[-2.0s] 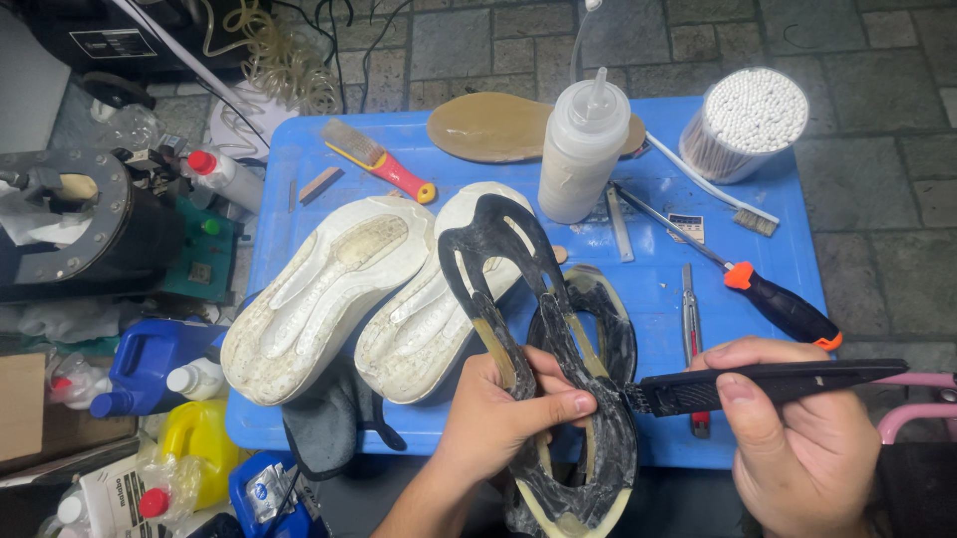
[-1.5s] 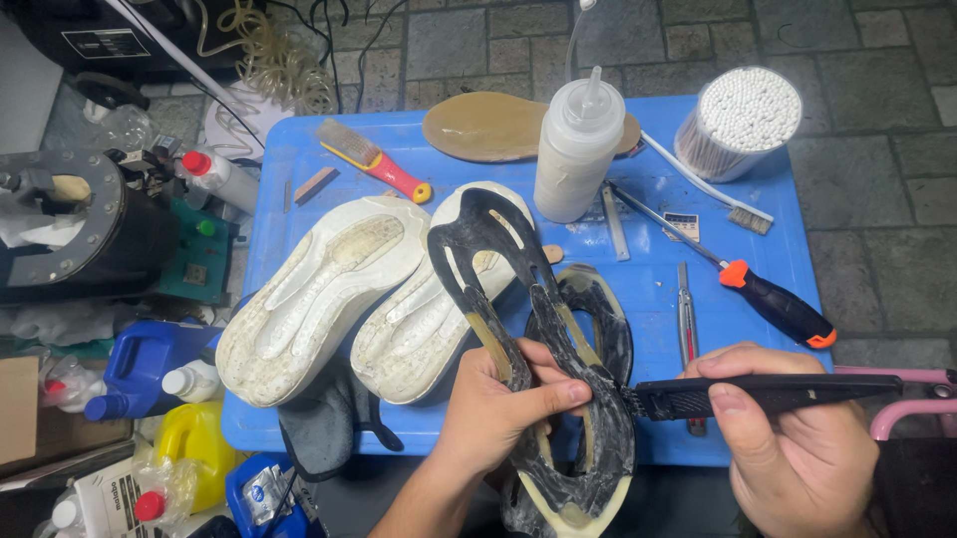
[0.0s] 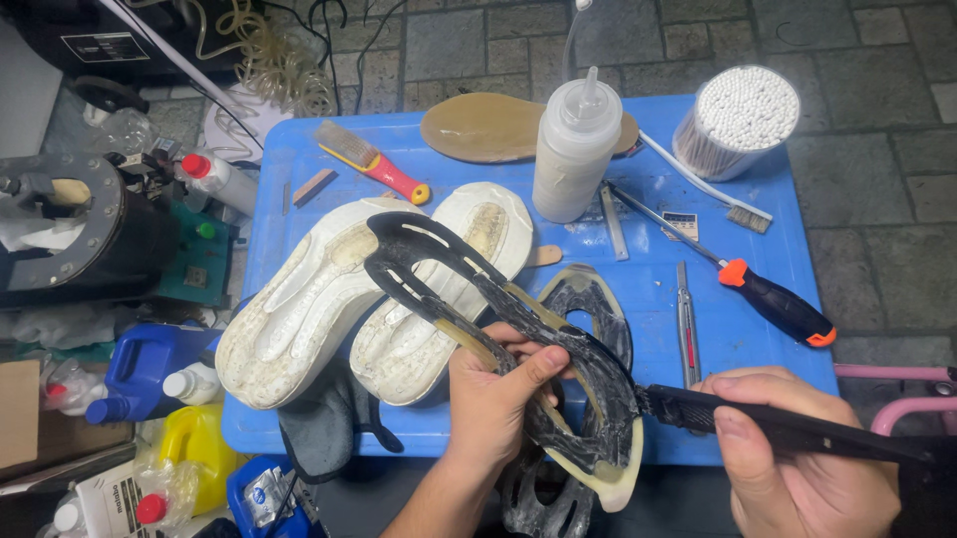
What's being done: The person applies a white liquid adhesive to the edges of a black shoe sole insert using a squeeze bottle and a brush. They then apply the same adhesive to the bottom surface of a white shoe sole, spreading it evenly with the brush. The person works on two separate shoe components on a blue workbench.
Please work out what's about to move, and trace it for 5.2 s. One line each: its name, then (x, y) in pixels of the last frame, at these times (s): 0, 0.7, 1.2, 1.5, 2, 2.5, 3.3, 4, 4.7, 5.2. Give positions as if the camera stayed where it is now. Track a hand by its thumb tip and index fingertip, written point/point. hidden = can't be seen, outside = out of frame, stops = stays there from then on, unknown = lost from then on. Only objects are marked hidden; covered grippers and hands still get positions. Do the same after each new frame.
black cut-out sole insert: (520, 350) (517, 349) (525, 356) (522, 350) (528, 354) (533, 357) (539, 362) (533, 357) (517, 344) (517, 345)
black flat brush: (785, 427) (788, 427) (770, 395) (766, 404) (775, 382) (748, 392) (764, 376) (785, 377) (791, 438) (768, 445)
left hand: (559, 351)/(555, 335) (553, 344)/(549, 332) (568, 358)/(566, 345) (561, 352)/(557, 337) (563, 357)/(557, 342) (571, 370)/(562, 354) (580, 381)/(575, 371) (568, 367)/(558, 349) (560, 346)/(556, 331) (572, 354)/(567, 337)
right hand: (726, 406)/(742, 381) (735, 411)/(750, 386) (716, 382)/(727, 358) (714, 390)/(725, 363) (720, 378)/(731, 350) (693, 384)/(698, 354) (717, 374)/(722, 348) (743, 373)/(747, 354) (750, 419)/(777, 395) (707, 424)/(722, 397)

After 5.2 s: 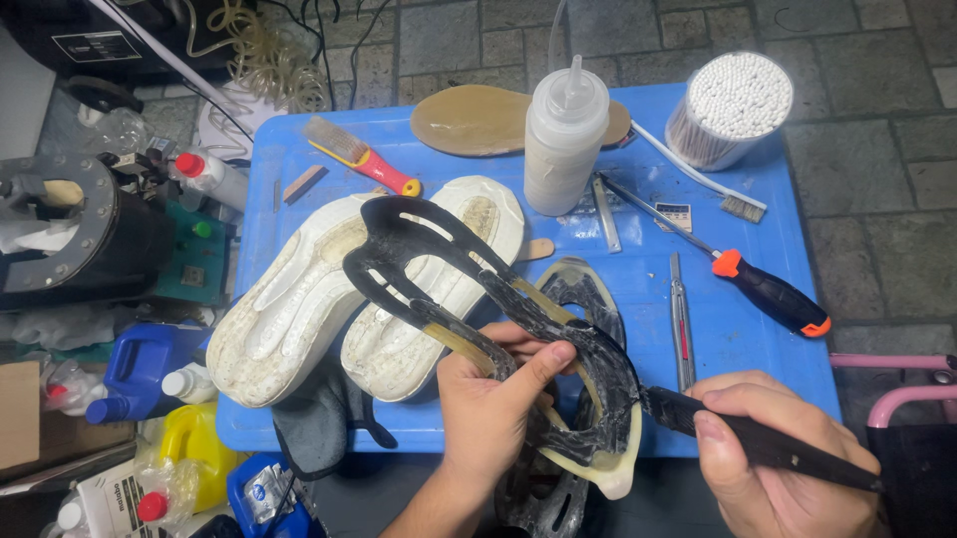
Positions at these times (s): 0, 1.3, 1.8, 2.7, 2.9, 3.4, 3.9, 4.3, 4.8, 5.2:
black cut-out sole insert: (511, 341) (568, 358) (714, 353) (785, 301) hidden hidden hidden (827, 338) (827, 338) hidden
black cut-out sole insert: (562, 392) (562, 392) (562, 392) (337, 409) (501, 387) (654, 405) (777, 348) (767, 273) hidden hidden
black flat brush: (763, 438) (828, 423) (781, 416) (837, 273) outside (904, 415) (856, 397) (780, 383) (676, 362) (593, 346)
white shoe sole: (431, 291) (431, 291) (431, 291) (431, 291) (431, 291) (431, 291) (431, 291) (367, 292) (295, 292) (467, 325)
left hand: (566, 349)/(562, 332) (604, 405)/(587, 358) (698, 343)/(647, 271) (390, 436)/(268, 397) (529, 427)/(446, 328) (608, 413)/(588, 343) (780, 422)/(748, 298) (452, 399)/(408, 344) (316, 366)/(214, 329) (454, 383)/(391, 340)
right hand: (701, 418)/(717, 390) (809, 416)/(782, 409) (774, 393)/(746, 368) (817, 276)/(809, 266) (885, 383)/(874, 367) (804, 392)/(799, 377) (802, 386)/(792, 366) (824, 278)/(821, 279) (847, 270)/(836, 278) (595, 315)/(582, 325)

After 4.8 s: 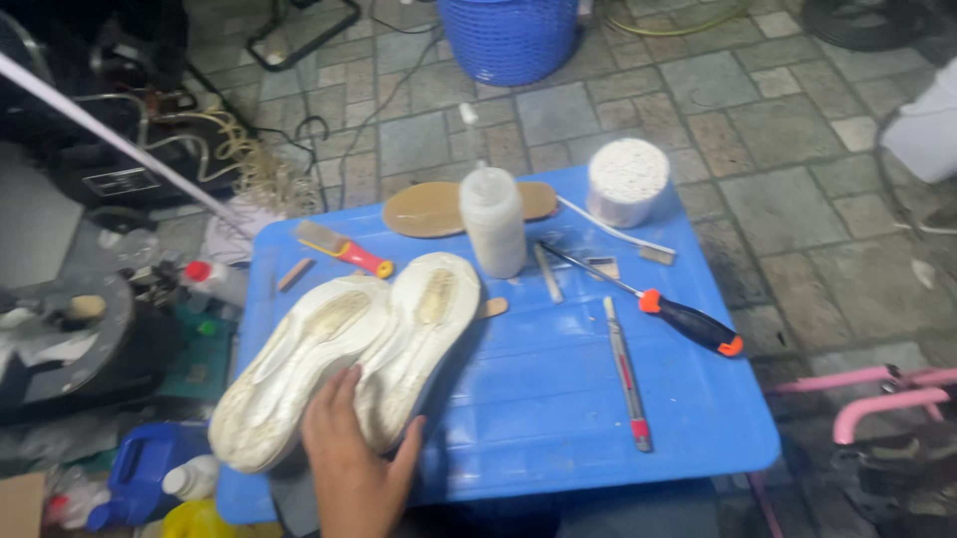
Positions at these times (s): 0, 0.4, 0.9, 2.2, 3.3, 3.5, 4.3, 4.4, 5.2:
black flat brush: (739, 493) (655, 458) (637, 448) (636, 368) (698, 336) (693, 331) (686, 323) (684, 322) (700, 331)
white shoe sole: (411, 351) (546, 411) (559, 446) (522, 413) (534, 421) stops
squeeze bottle of white adhesive: (492, 223) (492, 223) (492, 223) (577, 270) (567, 240) (567, 238) (579, 238) (580, 239) (621, 251)
left hand: (415, 421)/(350, 370) (524, 467)/(474, 412) (530, 472)/(522, 412) (482, 391)/(538, 323) (523, 403)/(535, 343) stops
right hand: (916, 429)/(904, 436) (660, 427)/(645, 435) (611, 441)/(628, 444) (670, 304)/(588, 323) (692, 306)/(681, 305) (685, 299)/(677, 296) (669, 291)/(667, 287) (668, 288)/(666, 285) (687, 299)/(684, 296)

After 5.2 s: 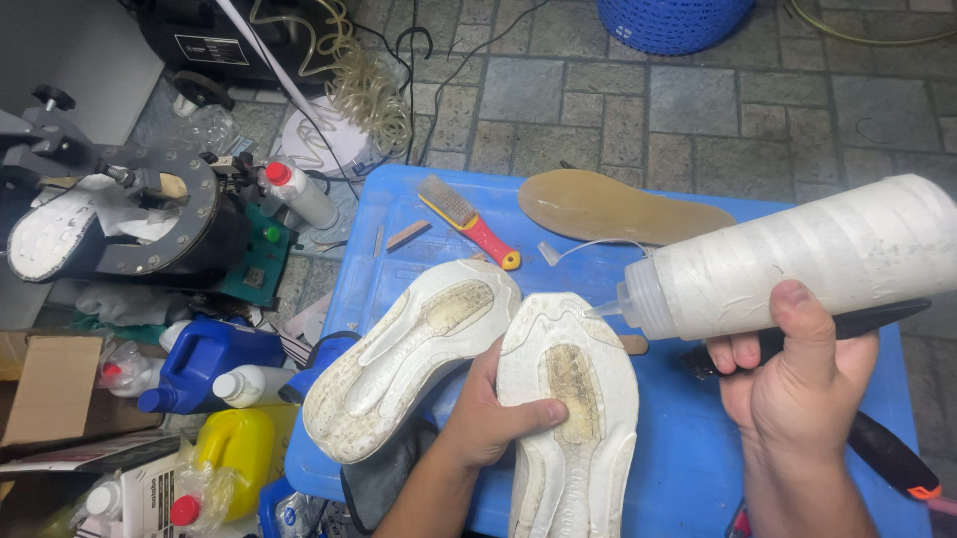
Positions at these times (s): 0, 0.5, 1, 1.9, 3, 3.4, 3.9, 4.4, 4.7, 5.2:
black flat brush: (804, 333) (829, 368) (839, 398) (841, 396) (847, 479) (699, 474) (699, 496) (720, 471) (698, 458) (705, 472)
white shoe sole: (568, 424) (571, 425) (568, 420) (569, 423) (558, 422) (528, 455) (534, 517) outside outside outside
squeeze bottle of white adhesive: (787, 263) (806, 302) (820, 332) (836, 330) (827, 417) (709, 384) (725, 375) stops
left hand: (559, 410)/(562, 333) (559, 409)/(559, 329) (557, 404)/(557, 326) (557, 401)/(554, 321) (542, 376)/(539, 317) (513, 408)/(514, 356) (528, 491)/(523, 414) outside/(559, 459) outside/(565, 468) (546, 533)/(551, 452)
right hand: (791, 290)/(780, 281) (811, 328)/(799, 307) (815, 360)/(801, 311) (821, 355)/(808, 318) (822, 440)/(808, 377) (763, 385)/(698, 367) (747, 423)/(665, 423) (723, 470)/(715, 445) (689, 464)/(691, 436) (692, 473)/(699, 442)

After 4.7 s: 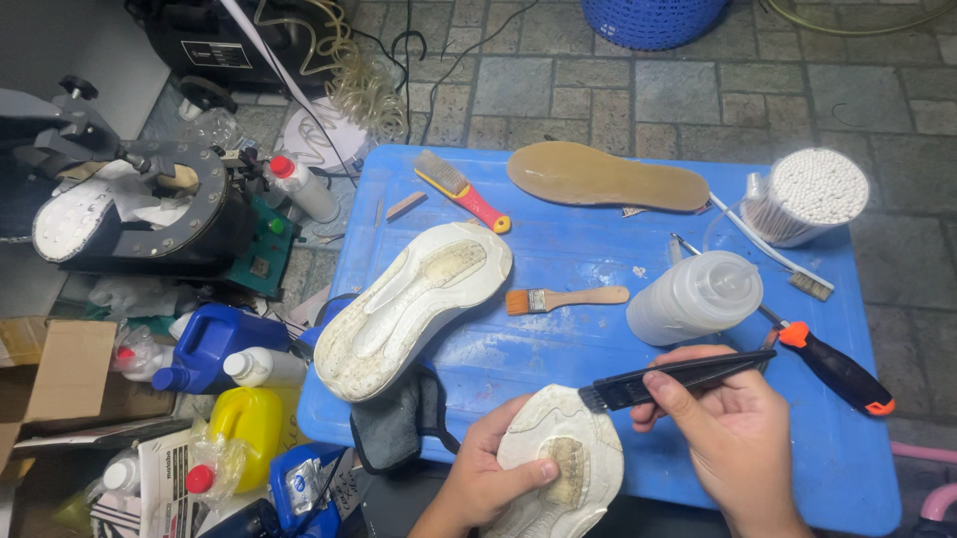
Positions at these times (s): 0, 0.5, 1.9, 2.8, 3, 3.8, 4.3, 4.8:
black flat brush: (676, 378) (683, 391) (704, 406) (702, 394) (694, 396) (729, 418) (690, 400) (699, 393)
white shoe sole: (556, 481) (552, 473) (544, 453) (542, 452) (543, 451) (543, 447) stops
left hand: (551, 465)/(557, 402) (540, 454)/(544, 389) (531, 421)/(522, 356) (519, 419)/(522, 354) (518, 418)/(520, 353) (515, 408)/(508, 345) (516, 403)/(515, 340) (515, 404)/(514, 340)
right hand: (668, 383)/(670, 360) (671, 392)/(678, 366) (679, 403)/(693, 380) (690, 393)/(692, 372) (686, 393)/(692, 373) (695, 411)/(713, 399) (685, 398)/(690, 378) (684, 392)/(692, 372)

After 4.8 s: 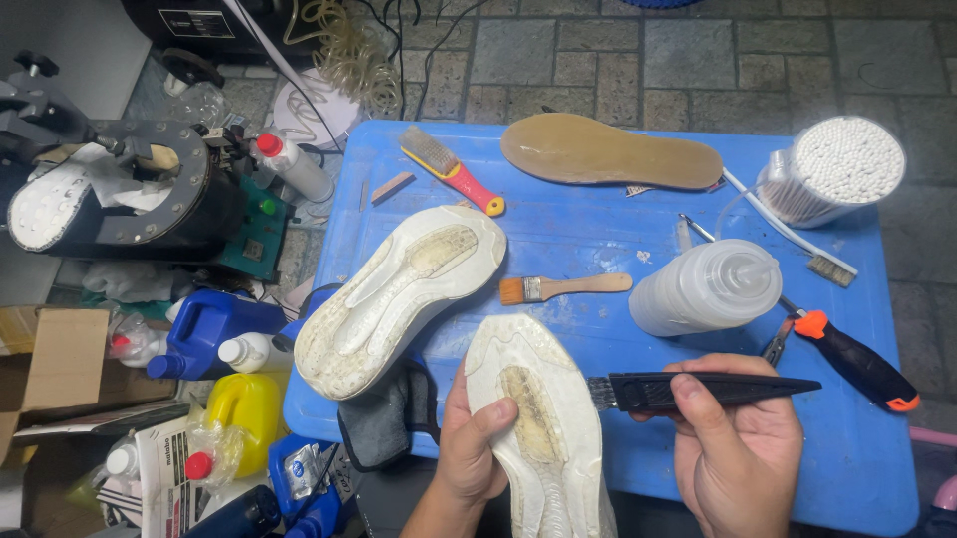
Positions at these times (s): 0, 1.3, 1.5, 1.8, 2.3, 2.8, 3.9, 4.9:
black flat brush: (703, 390) (719, 423) (710, 411) (702, 403) (724, 409) (739, 431) (668, 397) (690, 415)
white shoe sole: (540, 442) (534, 428) (537, 429) (539, 431) (541, 432) (544, 436) (540, 428) (528, 408)
left hand: (509, 404)/(509, 335) (500, 388)/(490, 327) (501, 386)/(495, 327) (505, 385)/(505, 328) (510, 388)/(519, 331) (513, 386)/(532, 334) (512, 375)/(505, 322) (492, 348)/(475, 304)
right hand: (687, 388)/(696, 367) (682, 415)/(707, 402) (689, 406)/(705, 390) (688, 400)/(697, 377) (700, 406)/(716, 393) (695, 421)/(722, 407) (643, 408)/(645, 386) (673, 420)/(686, 417)

